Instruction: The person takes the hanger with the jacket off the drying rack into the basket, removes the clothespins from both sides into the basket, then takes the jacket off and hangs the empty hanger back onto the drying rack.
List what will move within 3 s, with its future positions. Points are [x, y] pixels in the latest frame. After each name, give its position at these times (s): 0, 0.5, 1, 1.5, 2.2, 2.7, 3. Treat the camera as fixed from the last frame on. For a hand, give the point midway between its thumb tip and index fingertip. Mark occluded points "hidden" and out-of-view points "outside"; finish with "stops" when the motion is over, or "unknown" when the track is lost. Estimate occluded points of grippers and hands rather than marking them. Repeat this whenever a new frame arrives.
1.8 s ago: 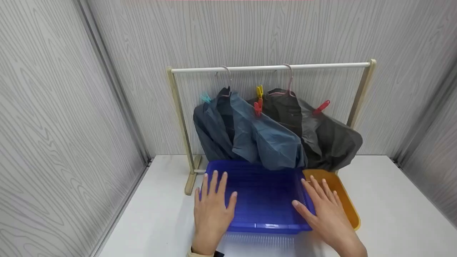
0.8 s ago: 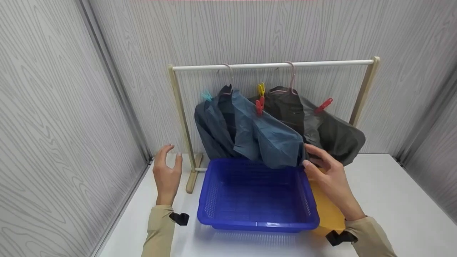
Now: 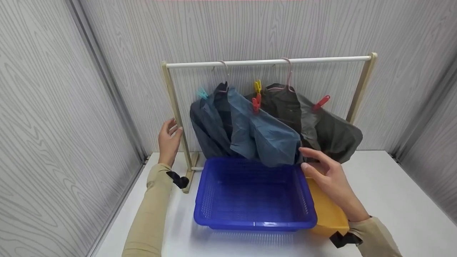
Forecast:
pink hanger: [227, 85] [227, 85] [227, 85] [227, 85] [228, 85] [230, 81] [235, 76]
red clothespin: [256, 104] [256, 104] [256, 104] [256, 104] [256, 104] [262, 98] [268, 94]
right hand: [299, 155] [300, 156] [298, 145] [280, 124] [275, 119] [283, 114] [289, 110]

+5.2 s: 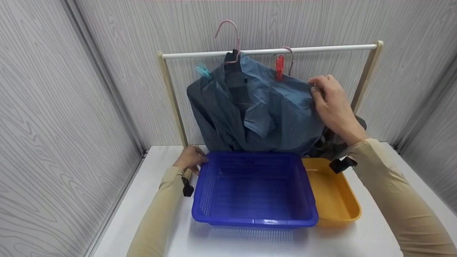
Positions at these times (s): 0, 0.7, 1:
blue jacket: [254, 108] [258, 110] [267, 117]
pink hanger: [238, 54] [239, 57] [256, 63]
red clothespin: [280, 68] [288, 71] [304, 83]
right hand: [307, 82] [318, 88] [331, 103]

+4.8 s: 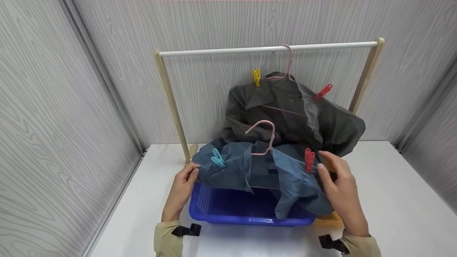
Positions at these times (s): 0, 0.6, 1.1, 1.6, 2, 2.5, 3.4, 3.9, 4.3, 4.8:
blue jacket: [268, 174] [266, 175] [257, 168] [255, 167] [255, 167] [258, 168] [267, 162] [269, 168] [270, 168] [273, 166]
pink hanger: [270, 148] [270, 148] [247, 134] [242, 134] [243, 133] [247, 134] [251, 134] [257, 138] stops
red clothespin: [309, 160] [314, 169] [335, 161] [352, 174] [343, 187] [333, 202] stops
turquoise clothespin: [218, 158] [217, 156] [199, 151] [197, 152] [197, 152] [200, 151] [203, 151] [206, 155] [206, 159] [211, 160]
left hand: [199, 166] [196, 164] [180, 163] [177, 163] [178, 163] [181, 164] [182, 163] stops
right hand: [316, 156] [312, 164] [336, 155] [346, 167] [342, 170] [326, 166] [209, 149] [199, 150] [202, 157] [204, 160]

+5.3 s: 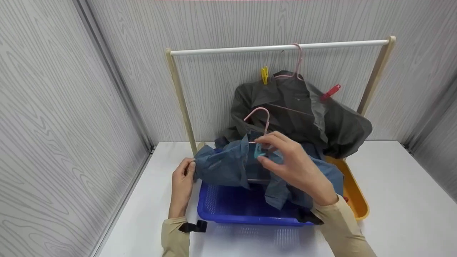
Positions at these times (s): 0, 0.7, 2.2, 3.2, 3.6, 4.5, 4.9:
blue jacket: [263, 171] [268, 168] [272, 168] [262, 169] stops
pink hanger: [266, 133] [264, 134] [270, 132] [253, 132] [260, 133] [268, 142] [265, 146]
turquoise clothespin: [258, 151] [349, 171] [335, 208] [335, 208] hidden hidden hidden
left hand: [194, 159] [192, 158] [198, 159] [183, 162] [186, 160] [205, 160] [217, 161]
right hand: [254, 148] [346, 164] [338, 165] [333, 163] [310, 163] [315, 165] [313, 167]

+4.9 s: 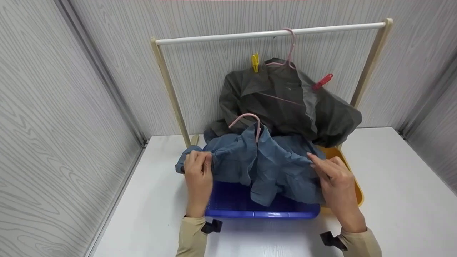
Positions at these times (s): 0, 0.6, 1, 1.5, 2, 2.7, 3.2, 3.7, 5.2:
pink hanger: [258, 138] [259, 139] [272, 134] [267, 135] [265, 136] [270, 141] [251, 133] [243, 132] [255, 133]
left hand: [209, 154] [215, 148] [191, 144] [202, 152] [213, 152] [215, 154] [197, 152] [194, 153] [204, 155]
right hand: [308, 157] [308, 159] [318, 155] [315, 156] [313, 156] [305, 152] [334, 147] [330, 144] [332, 146]

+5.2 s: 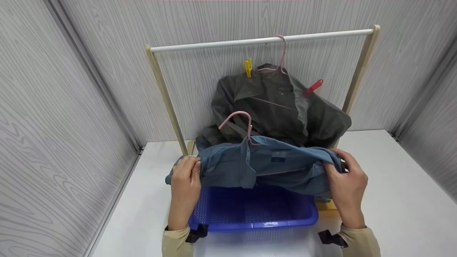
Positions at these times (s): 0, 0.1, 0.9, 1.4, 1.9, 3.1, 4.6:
pink hanger: [249, 138] [249, 138] [245, 125] [242, 123] [243, 125] [244, 128] [245, 150]
left hand: [199, 160] [199, 160] [187, 155] [183, 155] [182, 156] [179, 156] [174, 160]
right hand: [325, 150] [326, 150] [337, 152] [337, 153] [330, 155] [328, 151] [325, 161]

